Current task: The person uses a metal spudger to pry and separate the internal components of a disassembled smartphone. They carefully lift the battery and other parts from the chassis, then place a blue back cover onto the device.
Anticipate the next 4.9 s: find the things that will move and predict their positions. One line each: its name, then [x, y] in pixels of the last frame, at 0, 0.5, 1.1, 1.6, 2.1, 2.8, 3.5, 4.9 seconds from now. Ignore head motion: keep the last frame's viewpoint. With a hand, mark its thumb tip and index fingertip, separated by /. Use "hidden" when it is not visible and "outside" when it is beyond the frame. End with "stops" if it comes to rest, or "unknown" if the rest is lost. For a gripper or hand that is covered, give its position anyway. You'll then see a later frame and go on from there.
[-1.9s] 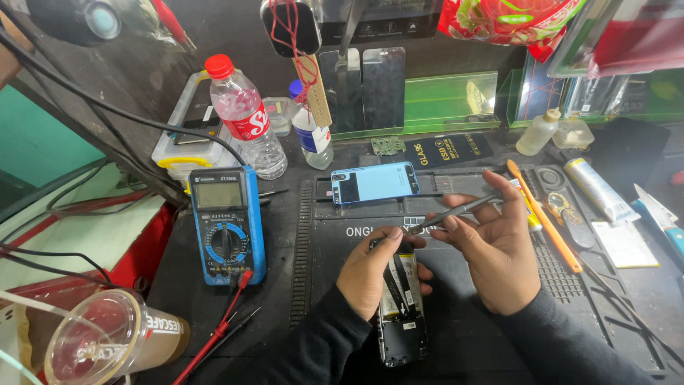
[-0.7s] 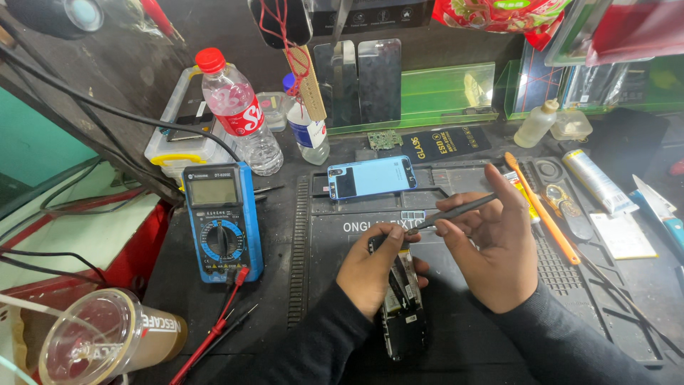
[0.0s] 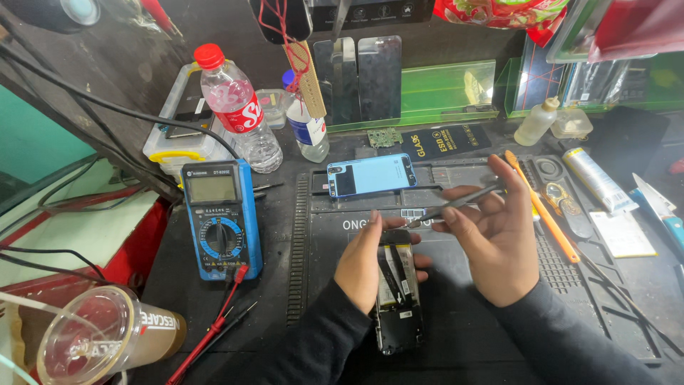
disassembled smartphone: [398, 292] [398, 279] [397, 279] [396, 279] [395, 280] stops
slim metal spudger tool: [454, 205] [450, 206] [463, 209] [458, 210] [450, 215] [446, 218] [447, 218] [447, 223]
left hand: [376, 213]/[405, 223] [348, 213]/[380, 216] [359, 217]/[393, 217] [362, 216]/[394, 216] [355, 221]/[392, 218] [361, 214]/[397, 211] [363, 212]/[398, 218] [365, 210]/[393, 218]
right hand: [451, 215]/[488, 163] [455, 204]/[472, 174] [452, 218]/[499, 191] [446, 220]/[493, 191] [449, 225]/[474, 192] [463, 215]/[483, 224] [462, 224]/[464, 211] [456, 227]/[458, 219]

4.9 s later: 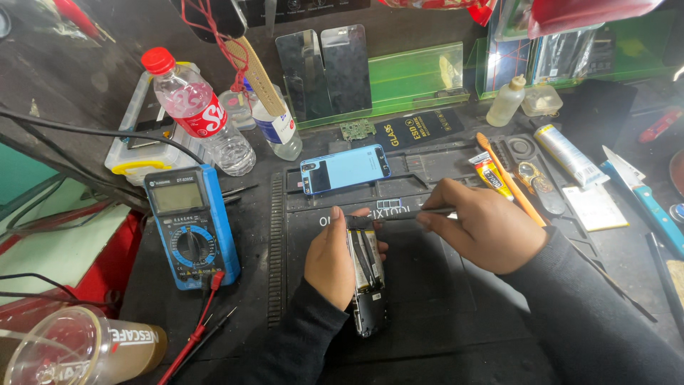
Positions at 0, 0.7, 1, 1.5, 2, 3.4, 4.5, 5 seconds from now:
disassembled smartphone: [367, 274] [366, 274] [366, 273] [366, 274] [368, 273] [364, 273] [329, 192] [327, 182]
slim metal spudger tool: [419, 214] [414, 218] [419, 213] [420, 214] [422, 220] [412, 177] [413, 169] [413, 169]
blue phone back cover: [344, 169] [344, 169] [344, 169] [344, 169] [344, 169] [344, 169] [435, 149] [431, 139]
left hand: [335, 207]/[367, 212] [334, 207]/[367, 214] [334, 208]/[366, 214] [335, 207]/[368, 215] [334, 209]/[370, 214] [365, 275]/[364, 201] [328, 205]/[304, 169] [337, 213]/[308, 164]
right hand: [428, 217]/[430, 208] [426, 208]/[436, 220] [427, 218]/[427, 207] [427, 222]/[425, 203] [421, 225]/[420, 212] [427, 200]/[430, 187] [482, 134]/[475, 135] [468, 144]/[477, 143]

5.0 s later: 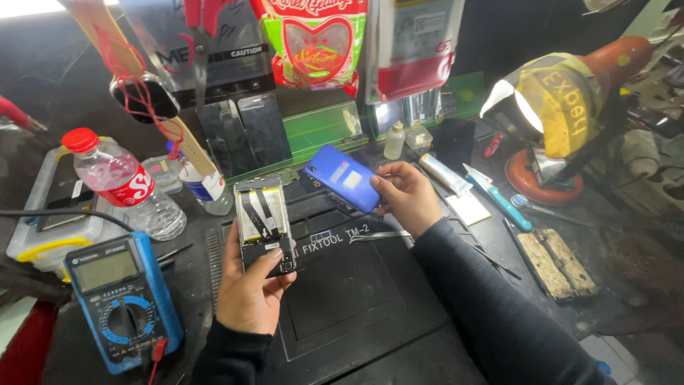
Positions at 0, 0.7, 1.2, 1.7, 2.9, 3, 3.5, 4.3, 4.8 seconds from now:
disassembled smartphone: [265, 227] [302, 242] [309, 255] [311, 252] [316, 241] [316, 242] [328, 218] [327, 216] [332, 237]
blue phone back cover: [345, 179] [329, 240] [308, 251] [310, 248] [316, 239] [317, 240] [328, 216] [328, 214] [332, 229]
left hand: [278, 251]/[244, 215] [269, 235]/[269, 218] [249, 247]/[291, 231] [275, 243]/[292, 233] [255, 240]/[285, 224] [255, 240]/[283, 225] [257, 241]/[289, 223] [284, 242]/[293, 229] [303, 253]/[282, 224]
right hand: [373, 178]/[379, 177] [361, 188]/[359, 187] [347, 209]/[337, 204] [341, 211]/[342, 196] [351, 203]/[336, 218] [352, 203]/[337, 217] [370, 191]/[353, 199] [373, 191]/[356, 189] [358, 204]/[338, 201]

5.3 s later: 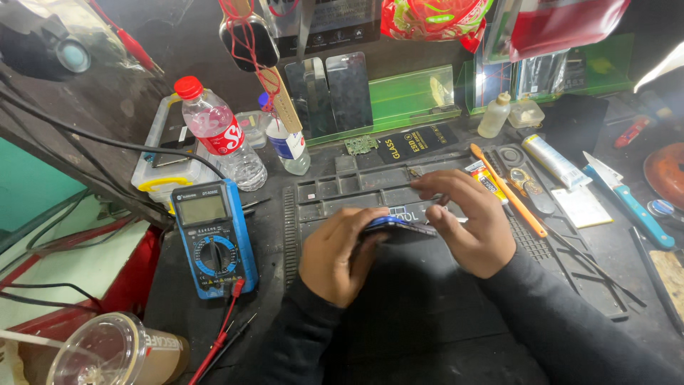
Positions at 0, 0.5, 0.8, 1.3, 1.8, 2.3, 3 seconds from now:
disassembled smartphone: [401, 228] [388, 234] [394, 237] [387, 232] [382, 231] [387, 218] [409, 229]
blue phone back cover: [398, 220] [390, 228] [396, 231] [385, 216] [380, 225] [387, 205] [407, 219]
left hand: [385, 236]/[388, 214] [393, 239]/[394, 220] [390, 240]/[393, 225] [355, 217]/[361, 205] [381, 227]/[381, 218] [360, 214]/[366, 210] [392, 233]/[398, 219]
right hand: [426, 210]/[415, 186] [403, 231]/[398, 212] [406, 236]/[403, 223] [399, 229]/[396, 208] [400, 228]/[395, 215] [423, 201]/[420, 183] [418, 211]/[408, 210]

